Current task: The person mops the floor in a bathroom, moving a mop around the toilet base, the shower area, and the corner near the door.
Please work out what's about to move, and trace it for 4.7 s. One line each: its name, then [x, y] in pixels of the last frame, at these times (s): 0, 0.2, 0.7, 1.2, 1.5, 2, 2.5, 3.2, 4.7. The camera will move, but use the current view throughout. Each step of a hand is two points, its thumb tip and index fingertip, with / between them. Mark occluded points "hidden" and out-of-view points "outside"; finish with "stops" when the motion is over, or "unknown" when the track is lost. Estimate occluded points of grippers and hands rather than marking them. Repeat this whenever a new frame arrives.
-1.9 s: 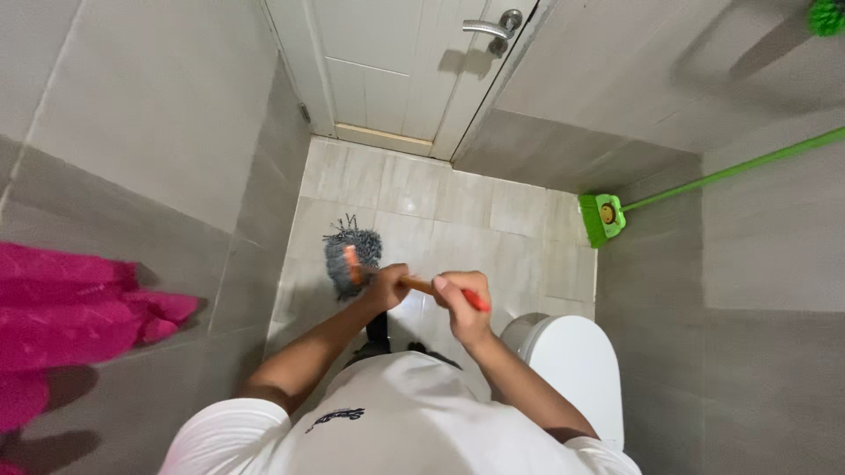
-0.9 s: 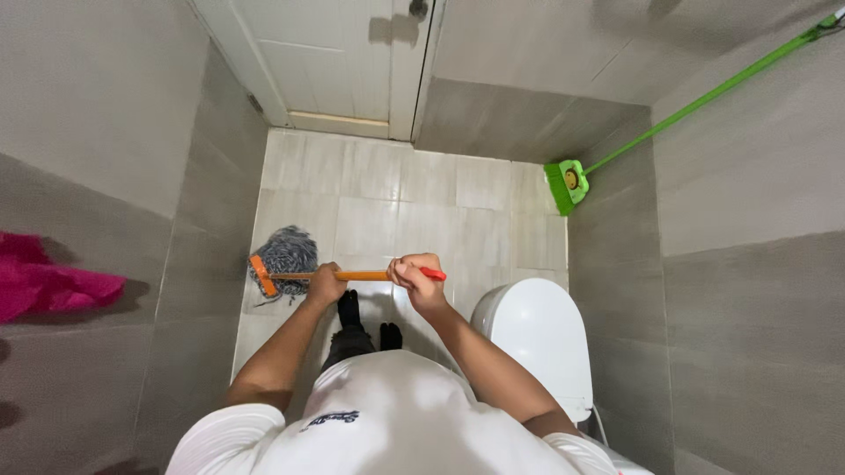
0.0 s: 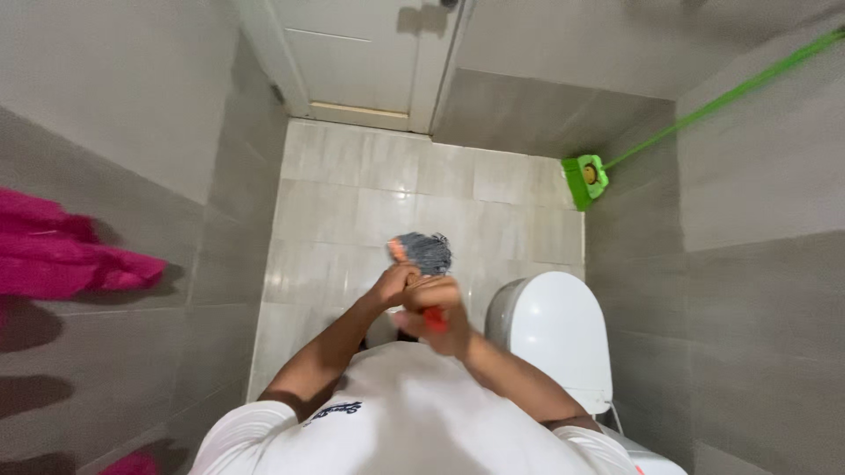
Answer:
grey string mop with orange handle: [407, 253] [319, 268] [320, 277] [364, 275] [276, 272] [332, 252] [448, 225] [329, 205] [330, 146]
left hand: [423, 273]/[423, 282] [362, 285]/[366, 284] [391, 288]/[378, 291] [382, 304]/[377, 304] [332, 290]/[327, 291] [399, 264]/[389, 269] [425, 248]/[426, 256] [387, 235]/[382, 229] [391, 182]/[383, 186]
right hand: [396, 317]/[423, 320] [388, 282]/[414, 295] [356, 302]/[382, 325] [271, 335]/[317, 343] [313, 296]/[341, 315] [379, 263]/[402, 289] [379, 243]/[415, 258] [454, 207]/[473, 222] [407, 133]/[411, 152]

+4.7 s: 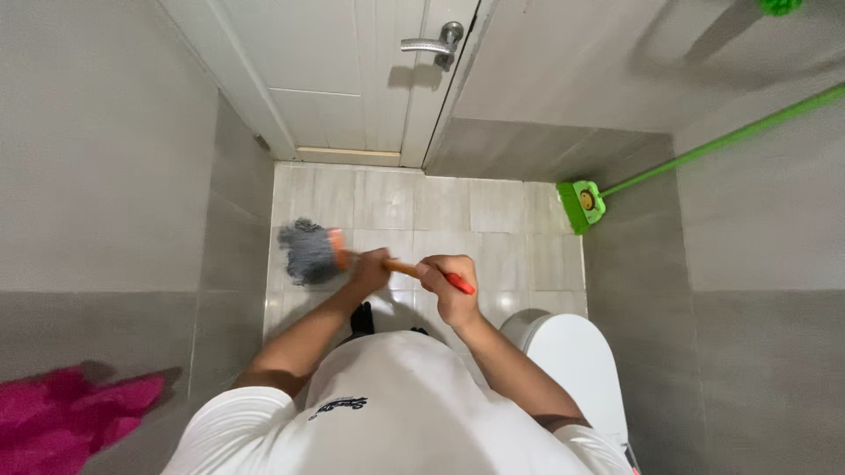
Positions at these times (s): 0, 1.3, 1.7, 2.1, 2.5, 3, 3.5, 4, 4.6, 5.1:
grey string mop with orange handle: [334, 251] [330, 214] [400, 213] [298, 199] [305, 188] [488, 164] [521, 164] [348, 181] [492, 163] [406, 171]
left hand: [396, 261]/[388, 265] [387, 253]/[376, 256] [402, 258]/[394, 257] [337, 242]/[335, 235] [366, 225]/[364, 221] [490, 209]/[483, 208] [507, 217]/[496, 218] [406, 208]/[394, 206] [492, 221]/[493, 219] [421, 216]/[421, 213]
right hand: [426, 269]/[431, 289] [350, 268]/[360, 276] [289, 289]/[325, 297] [329, 246]/[353, 260] [410, 212]/[425, 226] [481, 203]/[506, 214] [517, 209]/[549, 218] [485, 171]/[496, 186] [498, 174]/[523, 187] [472, 174]/[492, 184]

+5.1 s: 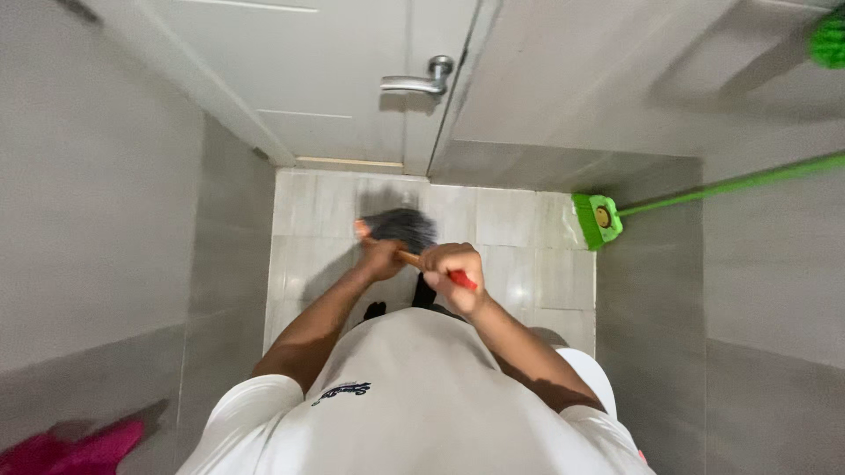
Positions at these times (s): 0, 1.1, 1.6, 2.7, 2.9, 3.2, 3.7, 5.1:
grey string mop with orange handle: [378, 231] [383, 281] [242, 299] [302, 349] [303, 357] [415, 366] [381, 373] [255, 426]
left hand: [404, 259]/[406, 255] [409, 309]/[396, 308] [344, 298]/[330, 306] [381, 336]/[373, 333] [390, 344]/[382, 342] [456, 361]/[444, 374] [414, 373]/[410, 375] [346, 399]/[333, 404]
right hand: [429, 276]/[453, 282] [299, 381]/[331, 388] [358, 332]/[377, 353] [450, 370]/[461, 385] [451, 391]/[464, 407] outside outside outside

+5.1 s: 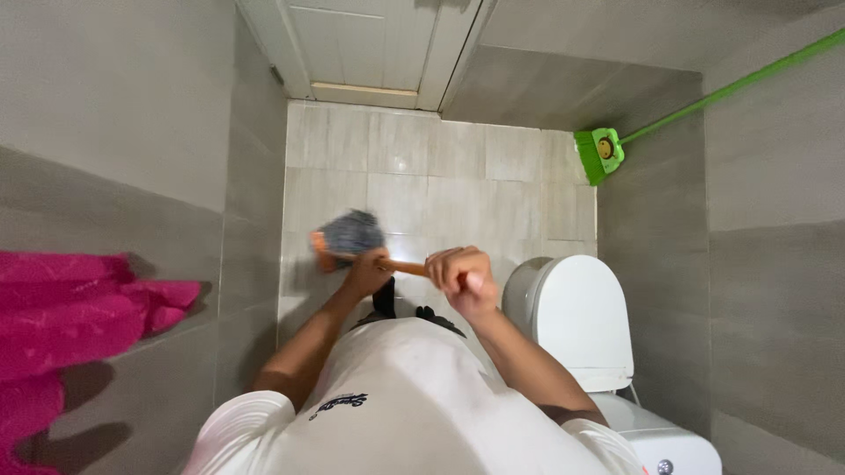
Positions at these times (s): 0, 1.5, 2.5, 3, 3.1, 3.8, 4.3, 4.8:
grey string mop with orange handle: [335, 245] [370, 319] [359, 338] [435, 319] [469, 317] [295, 322] [440, 283] [396, 255]
left hand: [398, 264]/[384, 269] [434, 308]/[427, 309] [408, 320]/[395, 329] [466, 334]/[455, 334] [471, 323]/[465, 327] [374, 318]/[363, 321] [460, 308]/[450, 305] [425, 288]/[419, 284]
right hand: [473, 278]/[459, 290] [570, 355]/[551, 365] [515, 392]/[506, 395] [457, 452]/[456, 429] [431, 457]/[452, 460] [437, 432]/[439, 427] [414, 413]/[435, 415] [474, 376]/[476, 368]

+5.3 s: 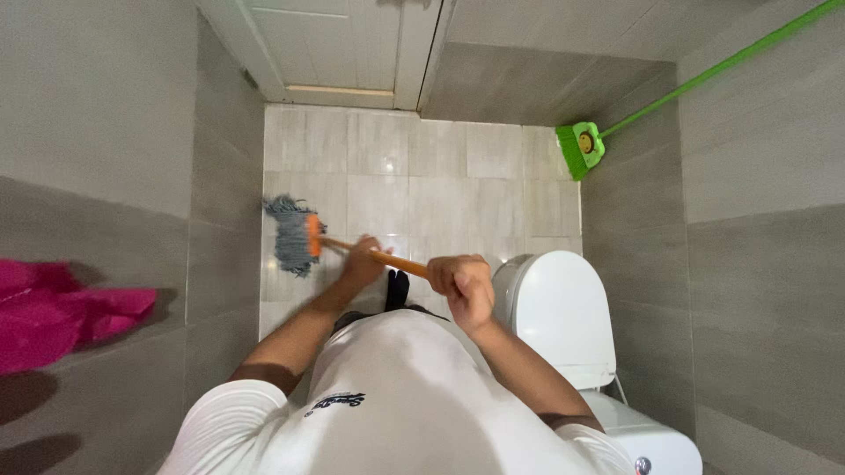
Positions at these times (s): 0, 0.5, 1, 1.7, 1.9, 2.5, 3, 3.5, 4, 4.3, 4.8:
grey string mop with orange handle: [314, 236] [471, 210] [330, 190] [449, 144] [433, 140] [273, 126] [407, 105] [294, 91] [382, 82] [463, 74] [382, 65]
left hand: [390, 253]/[378, 255] [473, 253]/[461, 252] [373, 221]/[370, 219] [457, 205]/[446, 207] [443, 199]/[434, 202] [348, 184]/[344, 184] [423, 179]/[411, 179] [347, 157]/[342, 156] [416, 148]/[413, 149] [467, 144]/[462, 146] [409, 121]/[405, 119]
right hand: [460, 274]/[460, 295] [438, 285]/[459, 289] [461, 229]/[462, 247] [401, 222]/[420, 227] [397, 201]/[424, 206] [389, 137]/[399, 163] [325, 164]/[351, 165] [353, 104]/[372, 129] [413, 105]/[422, 115] [438, 90]/[464, 96] [503, 25]/[508, 54]

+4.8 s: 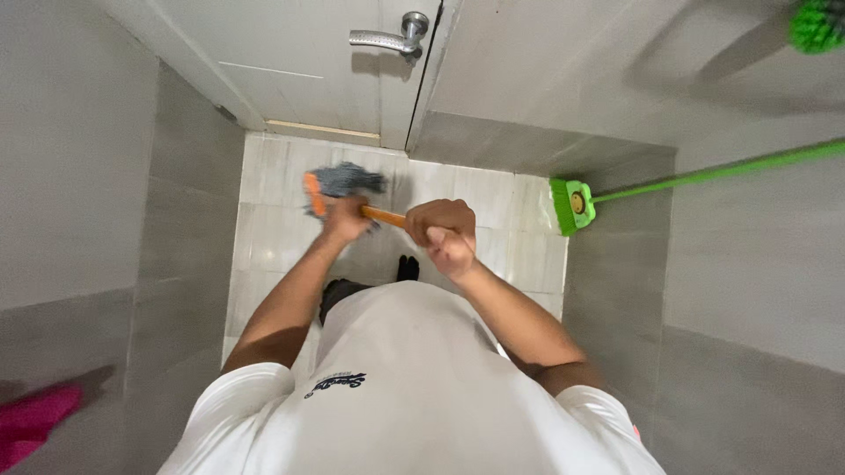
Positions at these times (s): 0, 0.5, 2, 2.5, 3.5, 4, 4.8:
grey string mop with orange handle: [325, 191] [373, 198] [383, 252] [299, 258] [432, 319] [270, 318] [444, 365]
left hand: [369, 214]/[366, 210] [426, 222]/[418, 225] [423, 287]/[409, 284] [358, 283]/[352, 287] [439, 333]/[431, 329] [341, 315]/[336, 308] [436, 377]/[434, 373]
right hand: [430, 231]/[441, 247] [524, 248]/[507, 262] [338, 366]/[348, 367] [324, 375]/[349, 375] [368, 454]/[397, 472] [397, 383]/[409, 400] outside

